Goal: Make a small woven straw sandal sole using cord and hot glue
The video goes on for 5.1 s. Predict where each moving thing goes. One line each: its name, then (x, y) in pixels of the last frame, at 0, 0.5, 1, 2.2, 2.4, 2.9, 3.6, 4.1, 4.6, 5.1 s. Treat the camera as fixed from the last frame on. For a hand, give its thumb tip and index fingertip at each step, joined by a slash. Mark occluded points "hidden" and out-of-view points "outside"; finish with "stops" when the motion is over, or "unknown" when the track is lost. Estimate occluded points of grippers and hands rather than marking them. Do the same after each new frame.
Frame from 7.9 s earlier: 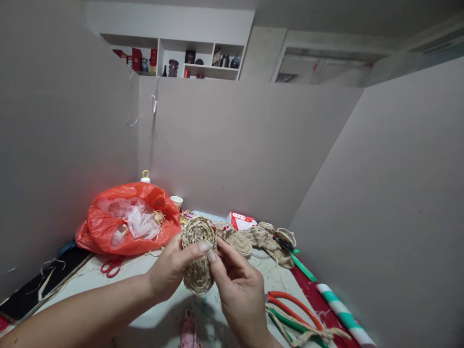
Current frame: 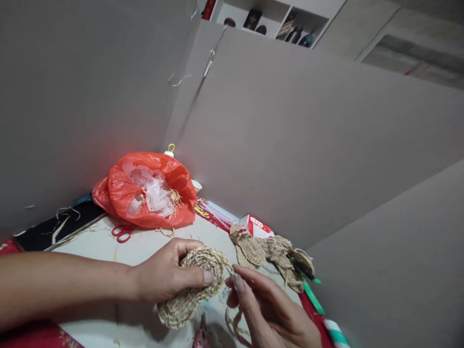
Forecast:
woven straw sole: (191, 287) (193, 286) (192, 288) (190, 284) (190, 282) (200, 279) (198, 284) (197, 285) (188, 295) (197, 283)
left hand: (218, 280)/(217, 276) (217, 281)/(211, 278) (217, 278)/(221, 253) (209, 262)/(207, 250) (208, 259)/(204, 246) (215, 259)/(215, 241) (190, 186)/(179, 209) (215, 240)/(208, 249) (205, 231)/(200, 257) (195, 219)/(207, 236)

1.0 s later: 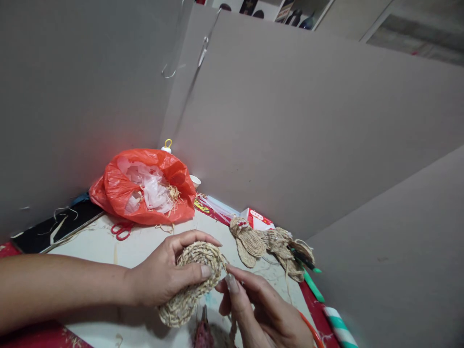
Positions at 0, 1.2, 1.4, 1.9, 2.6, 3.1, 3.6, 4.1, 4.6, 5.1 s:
woven straw sole: (191, 283) (189, 280) (189, 277) (199, 274) (197, 279) (196, 280) (187, 290) (196, 278) (200, 274) (199, 273)
left hand: (215, 273)/(220, 248) (208, 257)/(205, 245) (206, 254)/(202, 242) (213, 254)/(213, 236) (186, 181)/(176, 205) (212, 235)/(206, 244) (202, 226)/(198, 252) (192, 215)/(205, 231) (209, 239)/(199, 242) (210, 256)/(204, 249)
right hand: (229, 282)/(224, 270) (210, 291)/(215, 255) (197, 292)/(215, 252) (214, 283)/(222, 245) (213, 284)/(214, 246) (209, 284)/(208, 246) (199, 294)/(194, 255) (208, 282)/(209, 245) (214, 279)/(213, 244) (212, 280)/(213, 244)

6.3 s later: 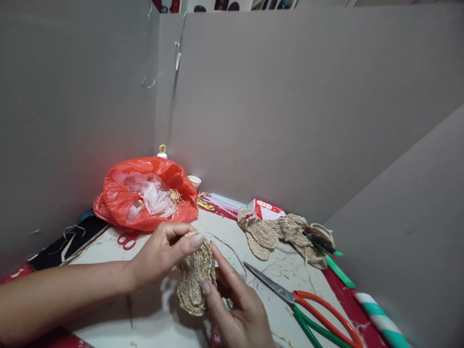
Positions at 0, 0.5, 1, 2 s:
left hand: (204, 236)/(199, 257) (202, 235)/(199, 254) (198, 231)/(206, 237) (205, 245)/(211, 248)
right hand: (209, 283)/(210, 246) (206, 286)/(205, 248) (215, 273)/(214, 237) (214, 274)/(219, 239)

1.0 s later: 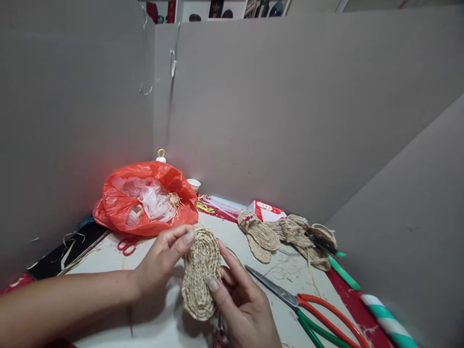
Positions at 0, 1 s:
left hand: (196, 234)/(204, 241) (204, 249)/(210, 252)

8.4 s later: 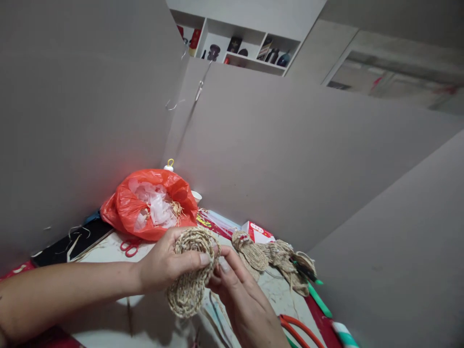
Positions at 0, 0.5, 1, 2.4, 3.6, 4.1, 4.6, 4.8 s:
woven straw sole: (192, 272) (193, 272) (195, 275) (198, 280) (197, 286) (199, 279) stops
braided straw cord: (218, 257) (217, 274) (217, 274) (217, 307) (221, 336) stops
left hand: (215, 260)/(214, 262) (212, 257)/(200, 262) (214, 259)/(203, 264) (215, 259)/(206, 262) (221, 265)/(210, 267) (221, 261)/(207, 266) stops
right hand: (222, 261)/(208, 254) (219, 264)/(220, 290) (219, 266)/(219, 290) (214, 273)/(213, 292) (212, 285)/(211, 291) (216, 278)/(210, 286) (212, 280)/(210, 297) (212, 280)/(211, 284)

